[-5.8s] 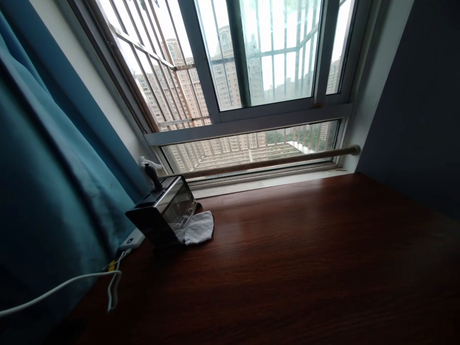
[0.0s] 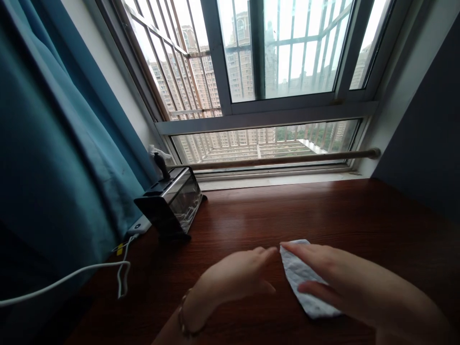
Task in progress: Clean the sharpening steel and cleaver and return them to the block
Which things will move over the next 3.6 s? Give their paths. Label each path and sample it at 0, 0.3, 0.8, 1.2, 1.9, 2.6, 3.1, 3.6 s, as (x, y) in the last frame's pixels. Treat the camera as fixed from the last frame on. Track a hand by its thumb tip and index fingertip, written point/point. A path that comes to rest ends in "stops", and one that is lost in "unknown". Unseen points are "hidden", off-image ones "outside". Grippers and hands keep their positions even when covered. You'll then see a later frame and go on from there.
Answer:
black knife block: (171, 203) (174, 199) (172, 200) (186, 200) (213, 199) (271, 199) stops
black-handled sharpening steel: (162, 168) (162, 168) (161, 167) (176, 166) (202, 165) (268, 157) stops
left hand: (273, 298)/(279, 251) (190, 200)/(175, 187) (178, 206)/(139, 208) unknown
right hand: (303, 285)/(281, 246) (283, 255)/(278, 243) (270, 264)/(268, 251) (236, 226)/(234, 210) (237, 207)/(235, 199) (282, 211)/(282, 202) (282, 210)/(280, 203) (293, 261)/(287, 254)

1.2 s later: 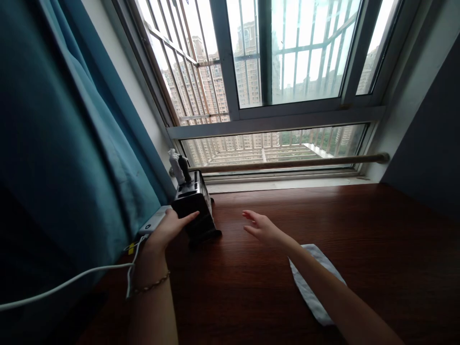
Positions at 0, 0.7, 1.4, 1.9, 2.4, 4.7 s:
black knife block: (196, 201) (223, 200) (280, 201) (277, 201) (279, 201) (283, 210)
gray and black cleaning cloth: (313, 286) (313, 286) (313, 286) (313, 286) (319, 287) (335, 263)
black-handled sharpening steel: (187, 169) (213, 168) (277, 161) stops
right hand: (244, 228)/(242, 212) (245, 209)/(243, 201) (290, 214)/(289, 205) (290, 212)/(288, 206) (302, 264)/(295, 258) (333, 244)/(322, 248)

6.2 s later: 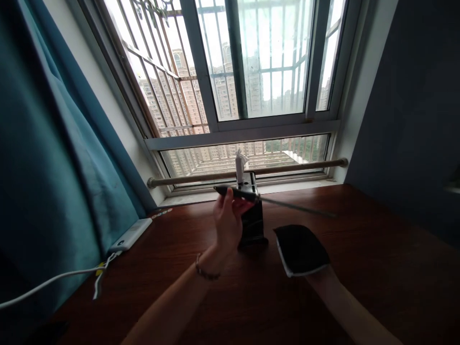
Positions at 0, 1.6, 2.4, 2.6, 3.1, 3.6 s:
gray and black cleaning cloth: (301, 250) hidden (324, 231) (327, 231) stops
black-handled sharpening steel: (272, 201) (287, 253) (285, 250) stops
left hand: (231, 189)/(235, 194) (255, 266)/(259, 281) (256, 269)/(257, 275) (250, 263)/(254, 284) (250, 261)/(253, 274) (244, 256)/(244, 282)

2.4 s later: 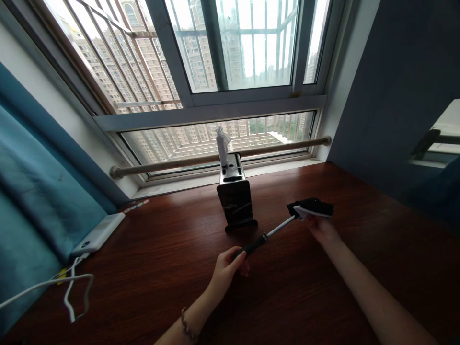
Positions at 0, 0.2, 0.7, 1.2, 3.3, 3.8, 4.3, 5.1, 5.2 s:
gray and black cleaning cloth: (311, 208) (313, 208) (314, 209) (316, 207) hidden (278, 239) stops
black-handled sharpening steel: (275, 230) (274, 231) (274, 230) (272, 230) (274, 233) (273, 241) stops
left hand: (246, 252)/(248, 257) (240, 247)/(245, 266) (240, 245)/(243, 257) (233, 241)/(235, 266) (249, 257)/(247, 256) (251, 269)/(251, 261) (248, 253)/(254, 278) (248, 266)/(252, 259) (250, 266)/(252, 261)

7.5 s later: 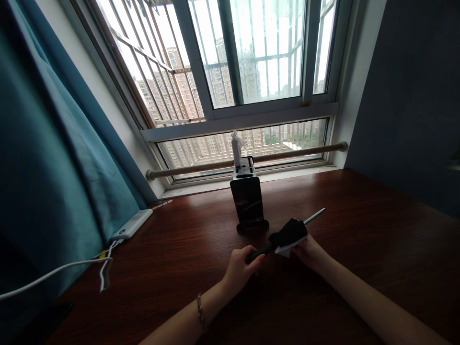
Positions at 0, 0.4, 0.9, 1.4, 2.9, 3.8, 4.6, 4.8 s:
gray and black cleaning cloth: (289, 236) (290, 233) (307, 215) (326, 208) (319, 210) (295, 230) (289, 236) (288, 237)
black-handled sharpening steel: (283, 238) (285, 235) (287, 228) (287, 226) (284, 227) (289, 230) stops
left hand: (263, 254)/(259, 261) (261, 258)/(259, 254) (255, 241)/(257, 257) (257, 244)/(255, 241) (249, 237)/(252, 247) (261, 248)/(261, 257) (271, 262)/(269, 255) (271, 261)/(268, 257)
right hand: (290, 233)/(288, 231) (293, 231)/(288, 227) (305, 216)/(307, 211) (320, 209)/(325, 204) (316, 210)/(321, 204) (295, 223)/(290, 227) (290, 229)/(286, 230) (288, 232)/(286, 232)

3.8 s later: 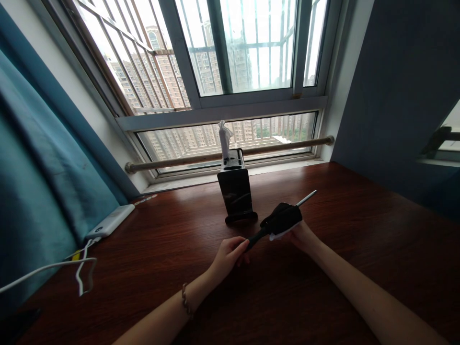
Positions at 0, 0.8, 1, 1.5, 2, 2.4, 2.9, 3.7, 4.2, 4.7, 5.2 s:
gray and black cleaning cloth: (282, 220) (276, 227) (275, 228) (274, 227) (278, 223) (279, 229) (278, 226) (303, 203) (316, 200) stops
left hand: (248, 240)/(249, 248) (258, 253)/(256, 246) (259, 252)/(256, 248) (252, 242)/(255, 252) (244, 235)/(251, 256) (249, 241)/(254, 259) (254, 245)/(254, 249) (251, 241)/(255, 249) (248, 238)/(254, 253) (253, 254)/(255, 240) (246, 238)/(245, 248)
right hand: (282, 214)/(277, 218) (277, 220)/(273, 221) (275, 223)/(273, 223) (273, 230)/(273, 223) (277, 221)/(277, 222) (267, 231)/(265, 227) (275, 220)/(271, 221) (300, 205)/(302, 200) (312, 200)/(314, 195) stops

